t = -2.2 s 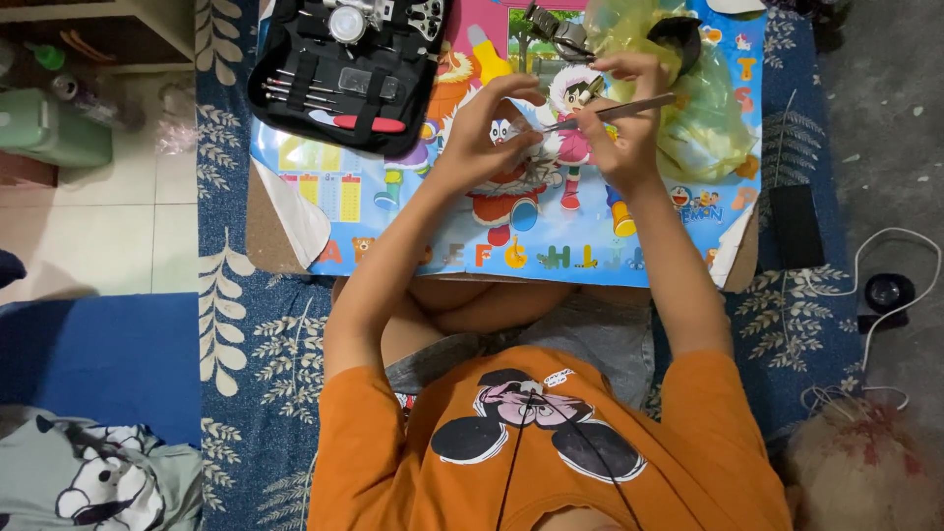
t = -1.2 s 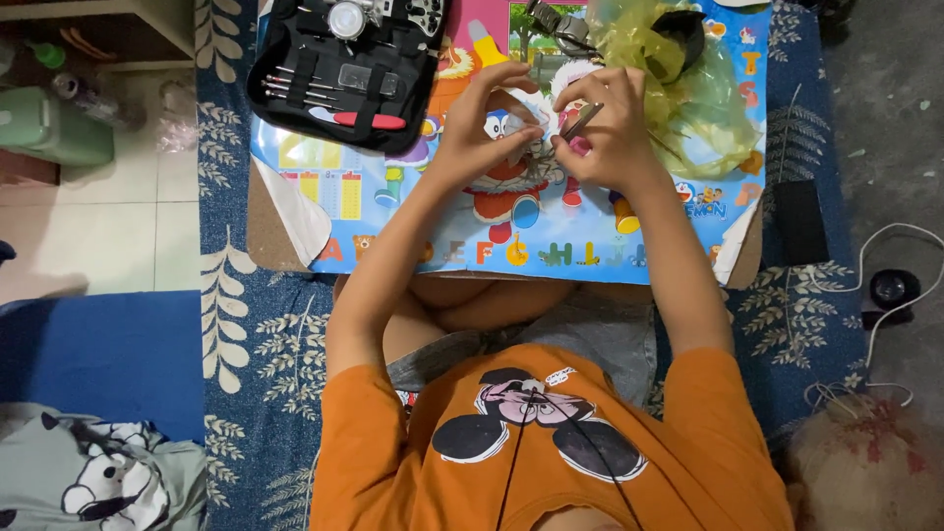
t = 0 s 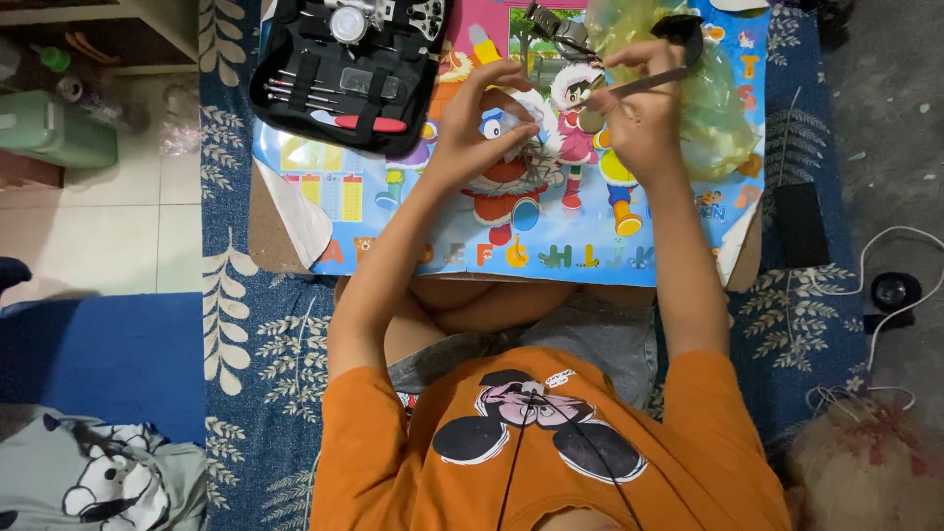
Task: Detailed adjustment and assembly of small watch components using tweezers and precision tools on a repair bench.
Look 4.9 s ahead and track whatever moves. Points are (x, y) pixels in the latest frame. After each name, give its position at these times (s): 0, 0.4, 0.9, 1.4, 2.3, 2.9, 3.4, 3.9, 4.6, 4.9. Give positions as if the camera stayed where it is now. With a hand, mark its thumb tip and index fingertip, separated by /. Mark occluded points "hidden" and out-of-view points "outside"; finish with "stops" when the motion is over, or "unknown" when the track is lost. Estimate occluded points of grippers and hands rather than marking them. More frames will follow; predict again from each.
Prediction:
metal tweezers: (628, 90) (616, 99) (615, 101) (576, 124) (576, 121) (604, 104) (593, 108) (574, 116) (556, 131) (566, 125)
right hand: (585, 91)/(592, 100) (584, 97)/(576, 104) (587, 102)/(589, 118) (550, 134)/(566, 144) (556, 115)/(570, 146) (572, 98)/(567, 116) (563, 118)/(569, 126) (548, 131)/(564, 145) (539, 140)/(555, 154) (543, 138)/(565, 157)

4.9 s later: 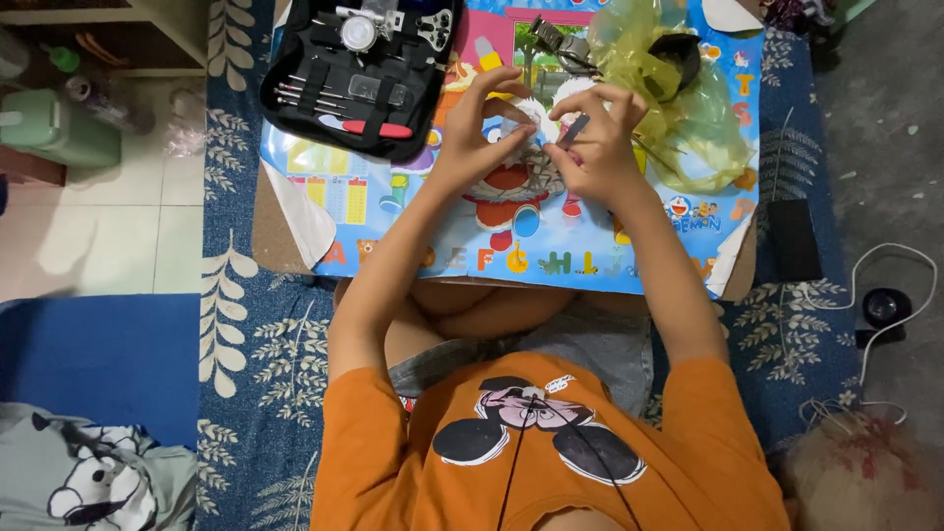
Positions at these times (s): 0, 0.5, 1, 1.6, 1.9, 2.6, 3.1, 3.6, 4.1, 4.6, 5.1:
metal tweezers: (569, 136) (626, 114) (620, 122) (616, 115) (577, 127) (567, 129) (567, 128) (587, 116) (648, 110) (597, 126) (623, 114)
left hand: (530, 138)/(518, 75) (532, 141)/(521, 77) (536, 152)/(532, 88) (536, 142)/(531, 88) (526, 131)/(514, 76) (525, 124)/(511, 71) (527, 125)/(512, 72) (528, 124)/(512, 71) (533, 134)/(525, 80) (538, 142)/(535, 88) (538, 141)/(532, 86)
right hand: (547, 148)/(568, 167) (599, 105)/(614, 132) (590, 110)/(590, 134) (585, 109)/(588, 129) (549, 136)/(563, 144) (542, 141)/(551, 149) (540, 140)/(556, 150) (552, 128)/(562, 145) (616, 96)/(600, 109) (562, 118)/(564, 134) (594, 109)/(590, 133)

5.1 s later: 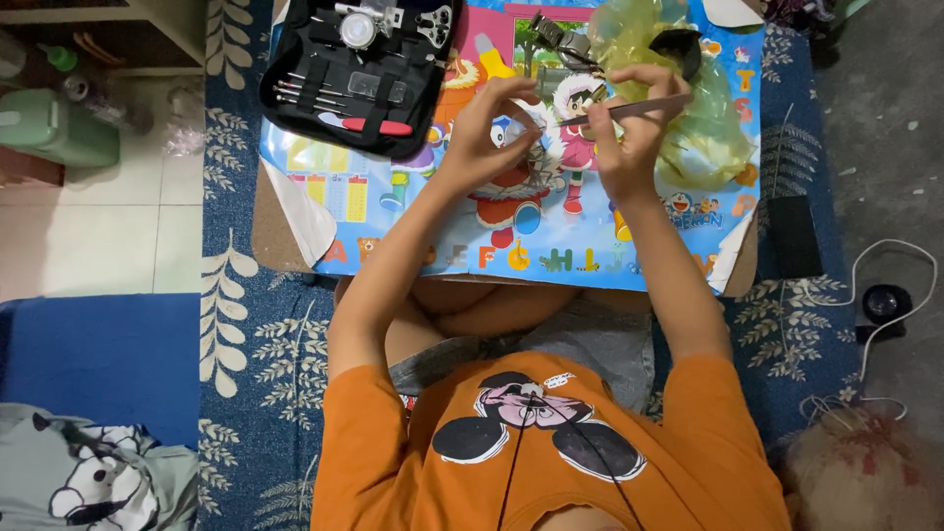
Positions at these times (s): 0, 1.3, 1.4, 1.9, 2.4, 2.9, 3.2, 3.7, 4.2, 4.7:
metal tweezers: (622, 112) (581, 120) (600, 118) (585, 130) (577, 123) (574, 126) (572, 130) (589, 126) (599, 118) (592, 115)
left hand: (537, 139)/(532, 84) (529, 123)/(517, 71) (529, 128)/(520, 75) (535, 129)/(526, 76) (528, 123)/(521, 75) (530, 123)/(521, 75) (530, 126)/(522, 75) (533, 134)/(529, 83) (534, 134)/(528, 81) (530, 126)/(522, 77)
right hand: (594, 107)/(590, 131) (552, 111)/(556, 118) (564, 103)/(567, 108) (554, 116)/(554, 119) (551, 128)/(565, 135) (549, 131)/(566, 146) (543, 129)/(559, 139) (551, 120)/(552, 119) (574, 118)/(574, 130) (568, 116)/(573, 131)

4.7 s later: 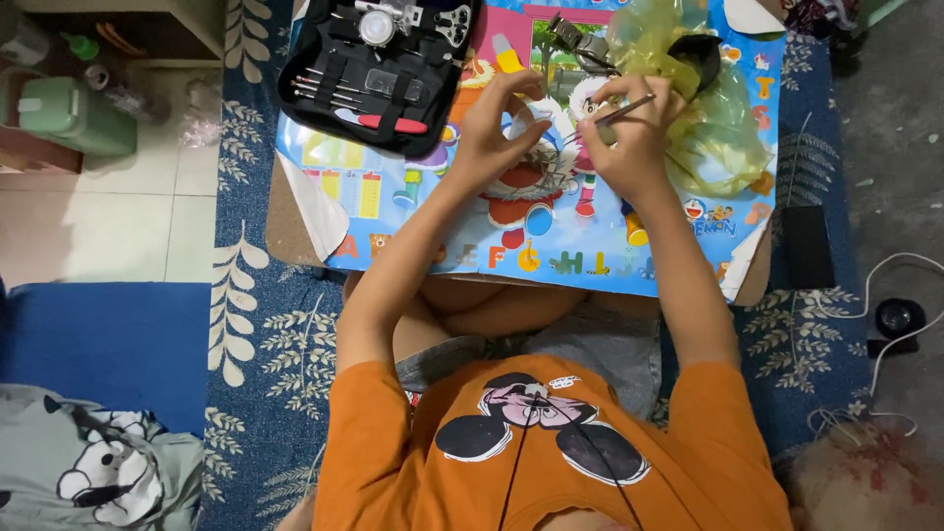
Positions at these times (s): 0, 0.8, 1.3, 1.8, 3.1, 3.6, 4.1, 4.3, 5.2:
metal tweezers: (609, 118) (589, 135) (591, 135) (590, 133) (641, 106) (570, 146) (590, 129) (588, 131) (585, 136)
small clear plastic parts box: (528, 117) (524, 112) (525, 115) (526, 114) (527, 117) (512, 105) (504, 102) (498, 99) (514, 106)
left hand: (546, 127)/(541, 78) (539, 122)/(533, 71) (540, 122)/(534, 72) (541, 125)/(536, 74) (542, 130)/(532, 75) (528, 110)/(519, 72) (522, 105)/(510, 68) (516, 100)/(500, 59) (530, 108)/(519, 74)
right hand: (584, 118)/(589, 133) (567, 143)/(580, 153) (563, 148)/(583, 151) (560, 143)/(581, 149) (615, 104)/(613, 102) (543, 158)/(551, 150) (560, 131)/(577, 149) (555, 133)/(575, 157) (558, 134)/(568, 156)

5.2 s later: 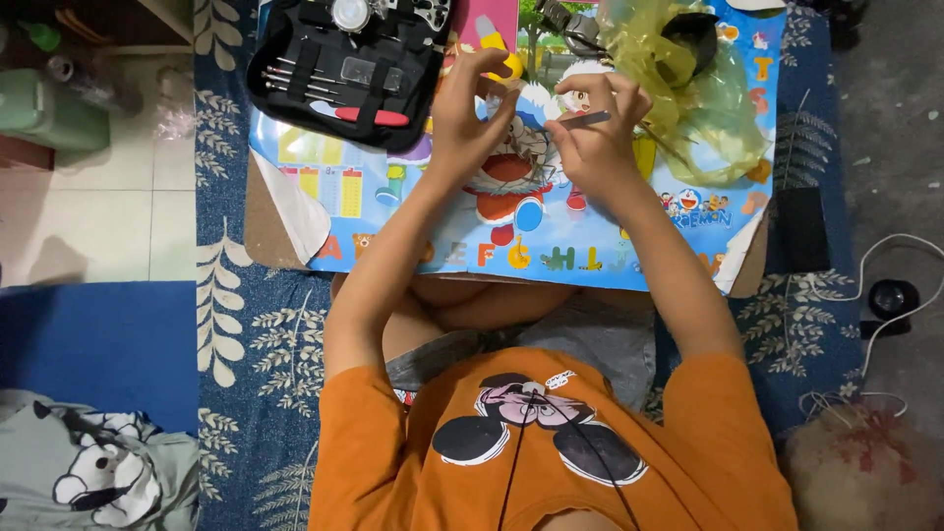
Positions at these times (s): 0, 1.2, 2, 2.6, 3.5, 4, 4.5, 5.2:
metal tweezers: (575, 122) (622, 113) (608, 101) (594, 110) (587, 120) (605, 140) (623, 127) (589, 115)
small clear plastic parts box: (500, 91) (519, 121) (506, 122) (512, 117) (523, 119) (525, 122) (525, 122) (523, 109)
left hand: (517, 93)/(505, 57) (536, 130)/(538, 75) (513, 133)/(514, 93) (507, 132)/(511, 109) (515, 127)/(517, 112) (518, 131)/(518, 114) (518, 130)/(515, 115) (514, 116)/(513, 104)
right hand: (547, 121)/(558, 144) (594, 105)/(587, 134) (582, 99)/(590, 88) (562, 110)/(574, 133) (558, 113)/(565, 104) (570, 122)/(571, 130) (597, 112)/(594, 112) (563, 110)/(571, 106)

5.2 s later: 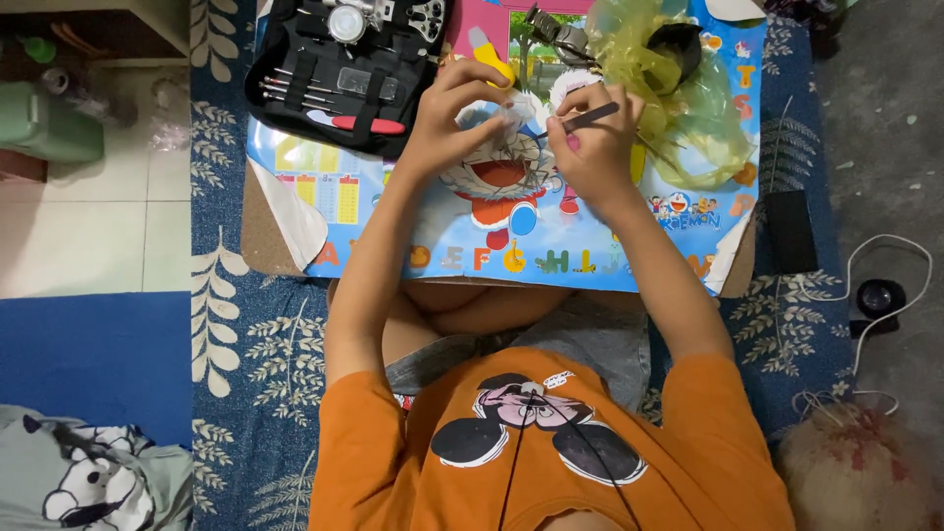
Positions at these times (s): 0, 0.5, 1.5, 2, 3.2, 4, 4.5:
metal tweezers: (580, 121) (582, 125) (567, 127) (558, 133) (595, 137) (557, 133) (554, 135)
small clear plastic parts box: (515, 115) (512, 106) (508, 100) (505, 98) (513, 118) (506, 102) (504, 102)
left hand: (506, 122)/(505, 110) (505, 110)/(495, 112) (497, 104)/(494, 92) (495, 100)/(492, 92) (512, 121)/(507, 120) (503, 103)/(498, 103) (500, 103)/(497, 102)
right hand: (554, 116)/(561, 112) (557, 113)/(559, 130) (539, 125)/(549, 141) (537, 131)/(547, 149) (567, 125)/(560, 133) (538, 128)/(544, 133) (534, 134)/(545, 150)

